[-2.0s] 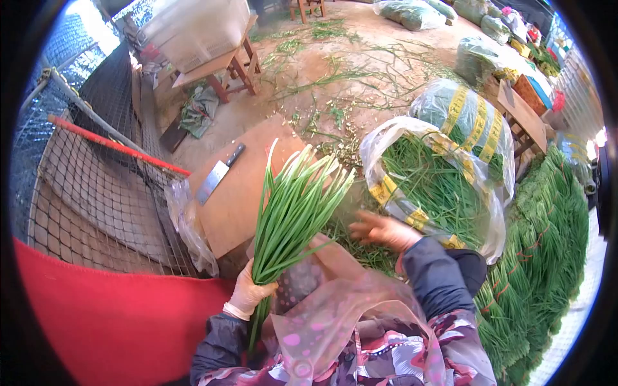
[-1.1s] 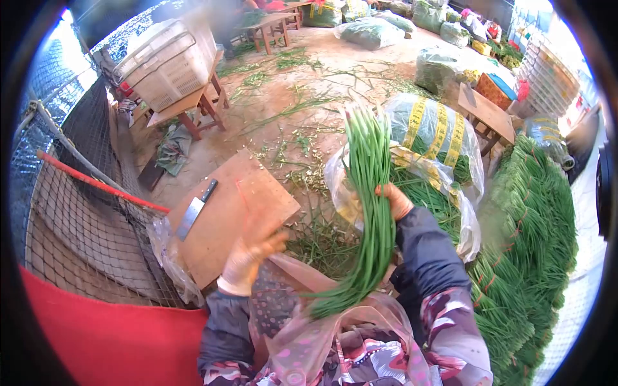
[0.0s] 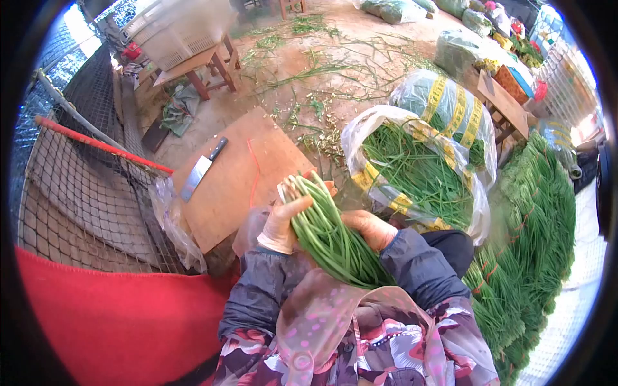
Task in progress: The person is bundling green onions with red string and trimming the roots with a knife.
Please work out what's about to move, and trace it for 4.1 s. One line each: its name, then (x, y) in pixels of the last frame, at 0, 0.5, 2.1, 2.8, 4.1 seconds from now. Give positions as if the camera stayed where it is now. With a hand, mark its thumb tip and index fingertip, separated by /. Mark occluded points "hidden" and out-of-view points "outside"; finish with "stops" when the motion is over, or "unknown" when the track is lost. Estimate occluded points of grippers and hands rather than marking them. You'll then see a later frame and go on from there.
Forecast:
bunch of green onions: (330, 236) (324, 226) (318, 140) (366, 152) (225, 170)
left hand: (308, 196)/(312, 176) (287, 207)/(290, 182) (222, 85)/(213, 78) (375, 266)/(394, 259) (254, 186)/(246, 180)
right hand: (339, 214)/(324, 214) (342, 201)/(331, 194) (387, 242)/(388, 236) (379, 201)/(351, 197) (276, 156)/(256, 142)

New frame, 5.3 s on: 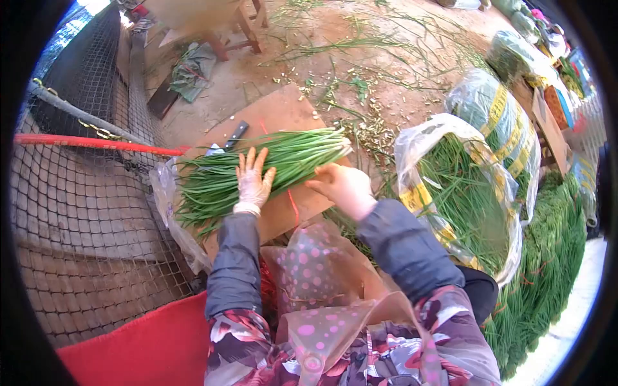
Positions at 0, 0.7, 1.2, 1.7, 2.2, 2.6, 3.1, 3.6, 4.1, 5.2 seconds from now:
bunch of green onions: (266, 169) (252, 171) stops
bunch of green onions: hidden hidden hidden hidden hidden (491, 199) (462, 205) (437, 220) (451, 204) (440, 281)
left hand: (275, 172)/(266, 150) (259, 133)/(253, 126) (275, 123)/(269, 125) (426, 176)/(415, 154) (403, 196)/(402, 184) (404, 190)/(398, 167) (454, 207)/(448, 186) (431, 222)/(422, 195) (468, 203)/(463, 182) (421, 336)/(427, 306)
right hand: (307, 182)/(321, 169) (365, 163)/(374, 149) (355, 131)/(365, 126) (459, 186)/(464, 168) (431, 216)/(448, 191) (485, 214)/(485, 195) (491, 219)/(500, 193) (461, 190)/(455, 187) (443, 230)/(460, 186) (446, 303)/(433, 277)

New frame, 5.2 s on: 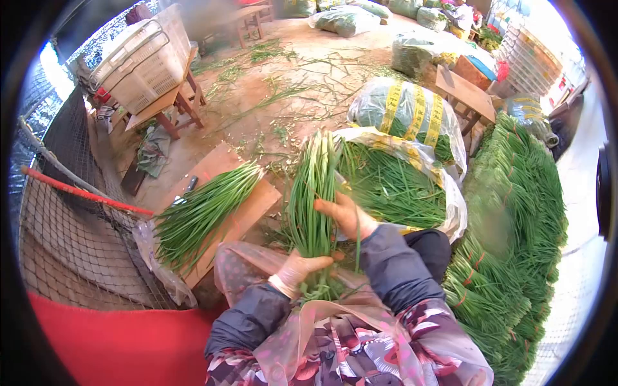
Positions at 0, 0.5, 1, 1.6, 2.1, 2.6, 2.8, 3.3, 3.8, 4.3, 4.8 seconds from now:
bunch of green onions: (314, 207) (279, 220) (255, 254) (276, 258) (274, 252) (274, 243) (273, 245) (269, 251) (259, 258) (263, 259) (259, 263)
left hand: (325, 258)/(325, 237) (260, 280)/(265, 249) (233, 287)/(226, 270) (267, 313)/(262, 284) (282, 296)/(285, 281) (288, 289)/(284, 278) (287, 291)/(284, 278) (268, 293)/(258, 272) (251, 296)/(243, 266) (252, 300)/(243, 270) (244, 299)/(241, 276)
right hand: (325, 220)/(315, 212) (309, 215)/(302, 202) (360, 222)/(358, 211) (329, 188)/(324, 186) (293, 214)/(291, 219) (295, 214)/(295, 196) (290, 229)/(284, 196) (324, 202)/(326, 202) (283, 256)/(279, 246) (296, 211)/(298, 209) (289, 242)/(289, 234)

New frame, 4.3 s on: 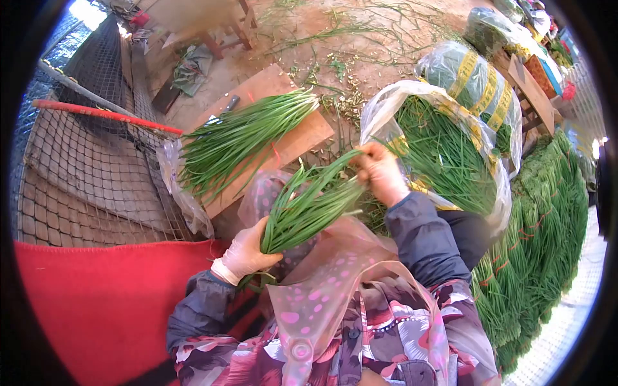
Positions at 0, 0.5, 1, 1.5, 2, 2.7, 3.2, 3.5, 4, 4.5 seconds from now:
bunch of green onions: (304, 207) (297, 211) (291, 208) (340, 203) (340, 213) (325, 232) (469, 135) (439, 153) (428, 168) (382, 198)
left hand: (280, 254)/(277, 216) (271, 249)/(273, 222) (274, 258)/(275, 227) (318, 245)/(323, 209) (322, 240)/(329, 225) (291, 270)/(302, 254) (275, 205)/(272, 177) (399, 190)/(410, 166) (351, 162)/(325, 101) (387, 235)/(391, 209)
right hand: (354, 158)/(357, 157) (339, 193)/(339, 182) (412, 165)/(406, 159) (397, 168)/(360, 154) (367, 166)/(357, 153) (347, 180)/(334, 174) (483, 85)/(475, 57) (459, 74)/(445, 45) (405, 109)/(392, 78) (445, 78)/(437, 74)

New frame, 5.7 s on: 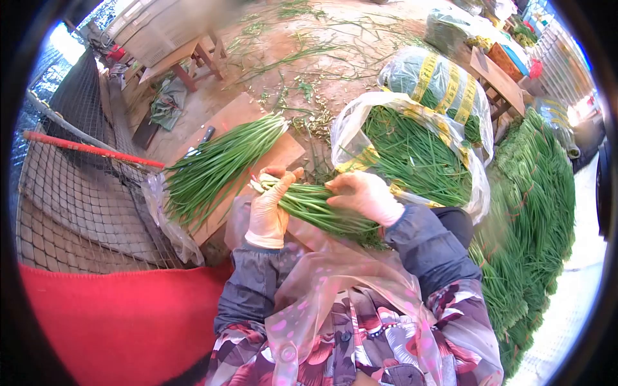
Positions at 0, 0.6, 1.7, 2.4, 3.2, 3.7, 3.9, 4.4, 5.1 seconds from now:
bunch of green onions: (317, 207) (310, 198) (292, 184) (293, 180) (285, 171) (297, 154) (324, 170) (320, 195) (304, 186)
left hand: (290, 180)/(282, 167) (284, 178)/(282, 172) (259, 157)/(259, 149) (243, 143)/(244, 138) (217, 136)/(226, 137) (248, 123)/(264, 123) (238, 131)/(257, 125) (312, 153)/(315, 131) (260, 132)/(255, 119)
right hand: (331, 198)/(333, 188) (336, 185)/(331, 166) (355, 218)/(352, 210) (357, 196)/(356, 191) (359, 205)/(362, 203) (299, 183)/(303, 138) (317, 189)/(303, 169) (329, 177)/(315, 162) (375, 178)/(373, 163)

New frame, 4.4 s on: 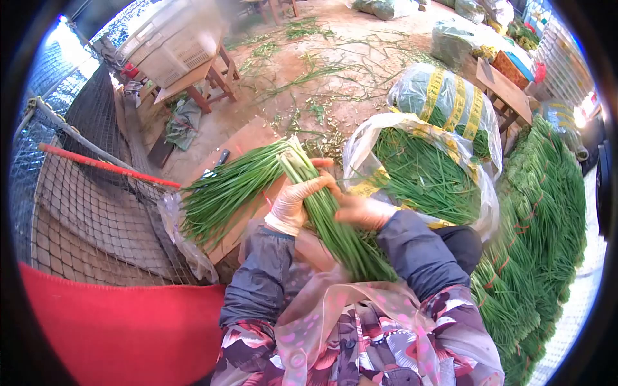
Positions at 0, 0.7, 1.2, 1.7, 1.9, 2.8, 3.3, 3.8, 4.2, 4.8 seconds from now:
bunch of green onions: (330, 220) (314, 213) (249, 152) (357, 210) (353, 155) (260, 192) (259, 190) (238, 191) stops
left hand: (323, 182)/(326, 159) (275, 162)/(269, 149) (164, 126)/(164, 123) (361, 248)/(373, 233) (324, 256)/(333, 246) (249, 168)/(244, 151) (248, 166)/(247, 151) (262, 184)/(267, 164) stops
right hand: (339, 204)/(327, 188) (384, 202)/(382, 187) (390, 259)/(391, 255) (353, 198)/(325, 197) (319, 172)/(310, 159) (262, 168)/(274, 162) (301, 191)/(300, 192) (319, 193)/(325, 195) (262, 147)/(268, 143) (340, 164)/(338, 163)

